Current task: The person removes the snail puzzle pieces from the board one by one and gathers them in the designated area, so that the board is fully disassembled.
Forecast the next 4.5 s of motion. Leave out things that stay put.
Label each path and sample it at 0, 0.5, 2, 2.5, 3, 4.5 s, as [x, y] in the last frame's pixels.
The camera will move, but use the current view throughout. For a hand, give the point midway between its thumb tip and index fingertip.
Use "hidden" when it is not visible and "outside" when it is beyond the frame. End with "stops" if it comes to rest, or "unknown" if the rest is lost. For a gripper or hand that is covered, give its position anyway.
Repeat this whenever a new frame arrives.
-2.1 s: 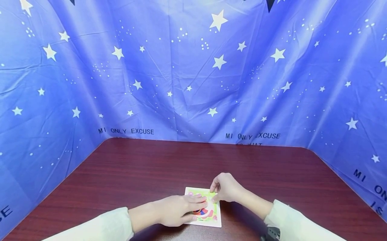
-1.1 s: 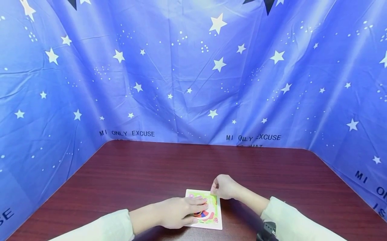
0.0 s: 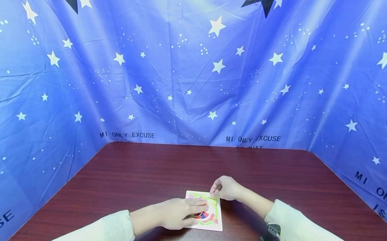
green corner puzzle piece: [214, 198] [214, 198] [214, 198] [216, 195] [222, 194] [250, 185]
right hand: [214, 199] [215, 197] [213, 199] [217, 193] [223, 191] [252, 183]

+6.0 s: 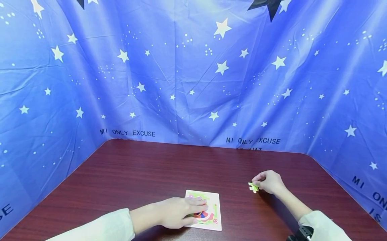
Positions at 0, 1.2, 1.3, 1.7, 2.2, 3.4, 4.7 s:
right hand: [258, 185] [226, 187] [223, 188] [214, 195] [211, 201] [211, 202] [204, 197]

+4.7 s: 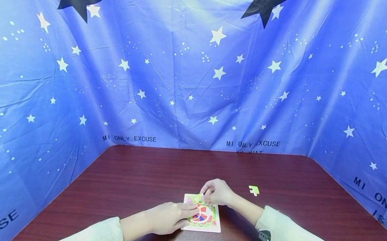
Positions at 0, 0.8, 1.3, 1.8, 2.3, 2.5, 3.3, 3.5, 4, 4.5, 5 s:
green and red edge puzzle piece: [200, 198] [207, 195] [218, 194] [227, 190] [236, 188] [238, 188] [239, 186] stops
right hand: [204, 200] [210, 193] [220, 191] [230, 189] [240, 188] [242, 188] [244, 186] [244, 186] [244, 185] [245, 186] [236, 185]

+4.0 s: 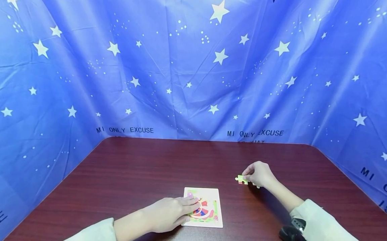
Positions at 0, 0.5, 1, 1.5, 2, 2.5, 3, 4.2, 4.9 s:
left hand: [197, 213] [196, 213] [196, 213] [197, 214] [198, 214] [195, 213] [189, 217] [187, 220] [186, 219]
right hand: [247, 179] [247, 180] [238, 179] [214, 188] [204, 200] [202, 200] [198, 202] [196, 202] [194, 198]

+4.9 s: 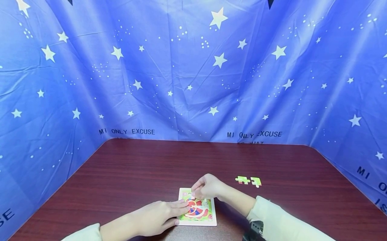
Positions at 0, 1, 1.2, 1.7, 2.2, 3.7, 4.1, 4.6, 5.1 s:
green and pink corner puzzle piece: [187, 194] [187, 193] [187, 192] [189, 191] [201, 189] [230, 179] [230, 180] [229, 180] hidden
right hand: [194, 197] [190, 192] [189, 193] [191, 191] [202, 188] [231, 176] [233, 178] [233, 177] [224, 181]

